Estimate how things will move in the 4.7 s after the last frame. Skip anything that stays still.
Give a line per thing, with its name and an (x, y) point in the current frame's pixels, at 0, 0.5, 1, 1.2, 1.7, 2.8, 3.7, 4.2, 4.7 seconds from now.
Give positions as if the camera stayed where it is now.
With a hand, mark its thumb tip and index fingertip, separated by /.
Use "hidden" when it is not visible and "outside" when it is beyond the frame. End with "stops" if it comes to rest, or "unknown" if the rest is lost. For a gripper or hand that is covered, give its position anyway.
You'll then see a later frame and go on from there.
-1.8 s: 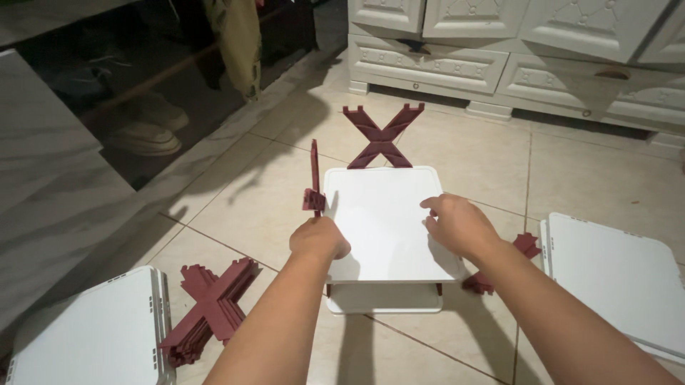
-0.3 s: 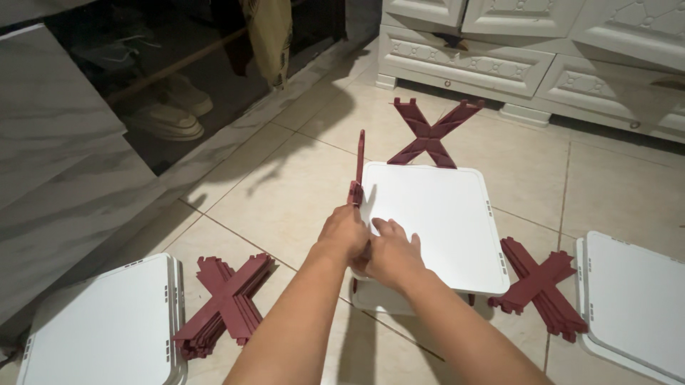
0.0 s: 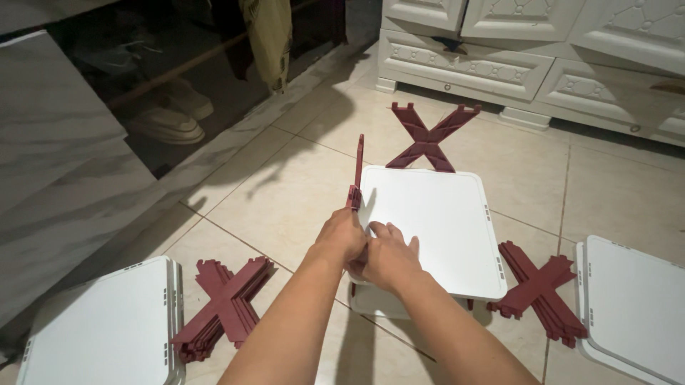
left hand: (360, 234)/(355, 229) (356, 229)/(352, 227) (365, 234)/(355, 226) (363, 230)/(355, 225) (362, 227)/(354, 225) (366, 232)/(352, 228) (361, 242)/(349, 241) (358, 245)/(353, 253) (356, 240)/(352, 243)
right hand: (350, 273)/(363, 245) (350, 276)/(361, 241) (349, 272)/(365, 239) (347, 276)/(364, 245) (346, 278)/(364, 232) (343, 283)/(357, 239) (344, 286)/(352, 256) (345, 288)/(348, 254) (346, 291)/(357, 248)

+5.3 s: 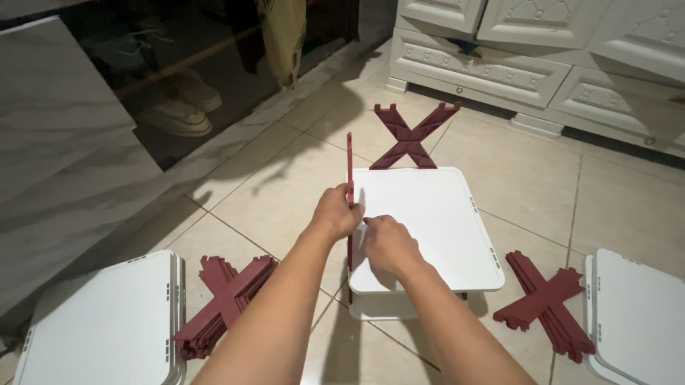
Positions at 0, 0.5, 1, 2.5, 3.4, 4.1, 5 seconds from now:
maroon X-shaped plastic brace: (350, 192) (363, 194) (364, 196) (413, 179) (510, 208) (573, 251) (551, 287)
white square shelf panel: (418, 227) (433, 232) (432, 234) (420, 238) stops
left hand: (359, 207)/(350, 190) (370, 205)/(367, 193) (368, 207)/(366, 199) (435, 182)/(400, 181) (502, 244)/(486, 200) (576, 295)/(571, 265) (545, 311)/(546, 288)
right hand: (371, 240)/(366, 229) (364, 236)/(366, 204) (358, 236)/(363, 209) (440, 225)/(422, 216) (550, 256)/(536, 230) (603, 300)/(608, 269) (576, 318)/(580, 293)

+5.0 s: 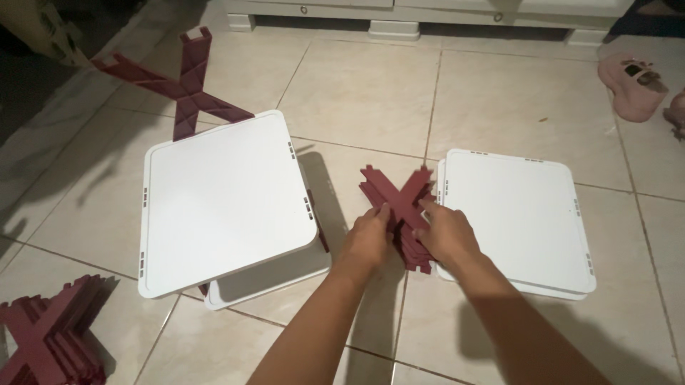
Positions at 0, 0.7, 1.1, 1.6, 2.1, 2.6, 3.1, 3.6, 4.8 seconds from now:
maroon X-shaped plastic brace: (189, 95) (189, 95) (189, 95) (189, 95) (189, 95) (175, 103) (177, 102) (179, 96) (187, 85)
white square shelf panel: (225, 201) (225, 201) (225, 201) (244, 201) (257, 209) (264, 211) (261, 209) (253, 204) (237, 212)
left hand: (387, 233)/(388, 207) (324, 189)/(336, 165) (200, 183)/(208, 161) (148, 157)/(145, 132) (168, 154)/(160, 140) (164, 166)/(157, 154) (161, 161)/(161, 154) (166, 145)/(165, 139) (145, 127)/(151, 123)
right hand: (418, 230)/(422, 201) (397, 182)/(395, 158) (287, 200)/(285, 174) (237, 187)/(235, 160) (216, 167)/(222, 144) (140, 145)/(166, 148) (146, 135)/(164, 153) (222, 129)/(247, 96) (207, 125)/(237, 120)

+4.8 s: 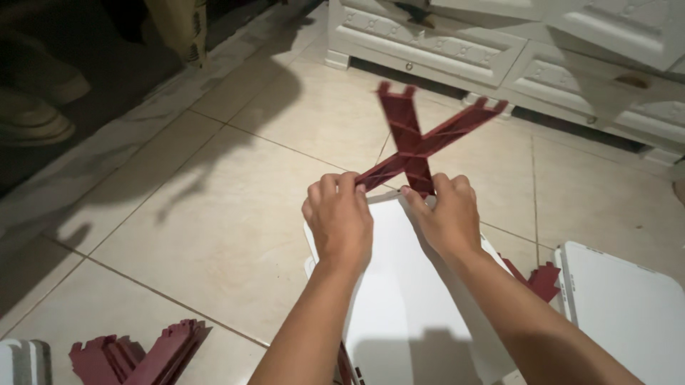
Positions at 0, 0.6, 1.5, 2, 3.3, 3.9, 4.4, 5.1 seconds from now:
maroon X-shaped plastic brace: (412, 155) (492, 149) (598, 220) (612, 253) (550, 314) (549, 310) (542, 317) (547, 316)
white square shelf panel: (412, 289) (403, 296) (403, 296) (403, 296) (403, 296) (403, 296) (403, 296) (405, 276)
left hand: (362, 187)/(360, 182) (433, 174)/(428, 173) (560, 265)/(539, 212) (615, 314)/(586, 283) (560, 363)/(543, 341) (596, 358)/(597, 336) (559, 323)/(554, 306) (505, 376)/(521, 296)
right hand: (405, 193)/(429, 193) (470, 170)/(494, 153) (630, 256)/(592, 239) (635, 295)/(614, 269) (575, 352)/(576, 326) (580, 322)/(574, 308) (569, 320)/(559, 298) (515, 345)/(502, 310)

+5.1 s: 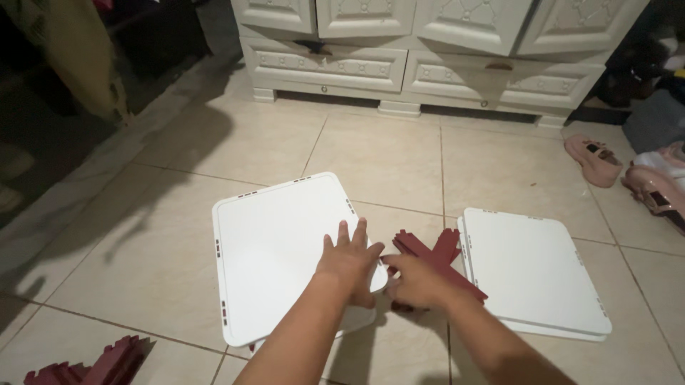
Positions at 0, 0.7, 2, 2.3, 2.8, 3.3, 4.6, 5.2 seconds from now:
white square shelf panel: (291, 251) (289, 248) (300, 243) (304, 238) (315, 222) (309, 221) (299, 239) (323, 205)
white rack base with maroon braces: (356, 319) (356, 319) (356, 319) (356, 319) (311, 307) (309, 305) (314, 333) (309, 276)
left hand: (366, 307)/(378, 246) (362, 294)/(374, 257) (225, 241)/(194, 237) (222, 260)/(232, 250) (258, 296)/(252, 261) (249, 275)/(257, 254) (252, 259)/(242, 252) (253, 210)/(233, 200)
right hand: (391, 288)/(383, 265) (361, 280)/(356, 263) (283, 322)/(273, 268) (291, 320)/(246, 273) (295, 297)/(248, 261) (274, 284)/(245, 250) (281, 320)/(236, 296) (300, 281)/(261, 254)

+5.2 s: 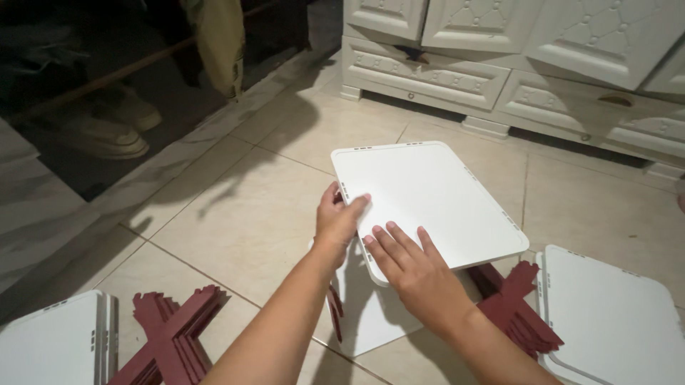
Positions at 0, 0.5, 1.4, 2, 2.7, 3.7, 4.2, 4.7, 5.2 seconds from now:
white square shelf panel: (423, 206) (431, 216) (559, 240) (677, 295) (670, 322) (616, 331) (622, 332) stops
left hand: (360, 197)/(338, 184) (376, 205)/(359, 187) (502, 234)/(484, 213) (608, 288)/(575, 257) (600, 315)/(579, 287) (574, 330)/(552, 303) (589, 334)/(564, 314) (581, 301)/(565, 284) (543, 283)/(526, 266)
right hand: (399, 270)/(371, 237) (411, 281)/(416, 229) (665, 259)/(658, 243) outside outside (675, 375)/outside (678, 372)/outside (665, 340)/(669, 307) (636, 313)/(635, 269)

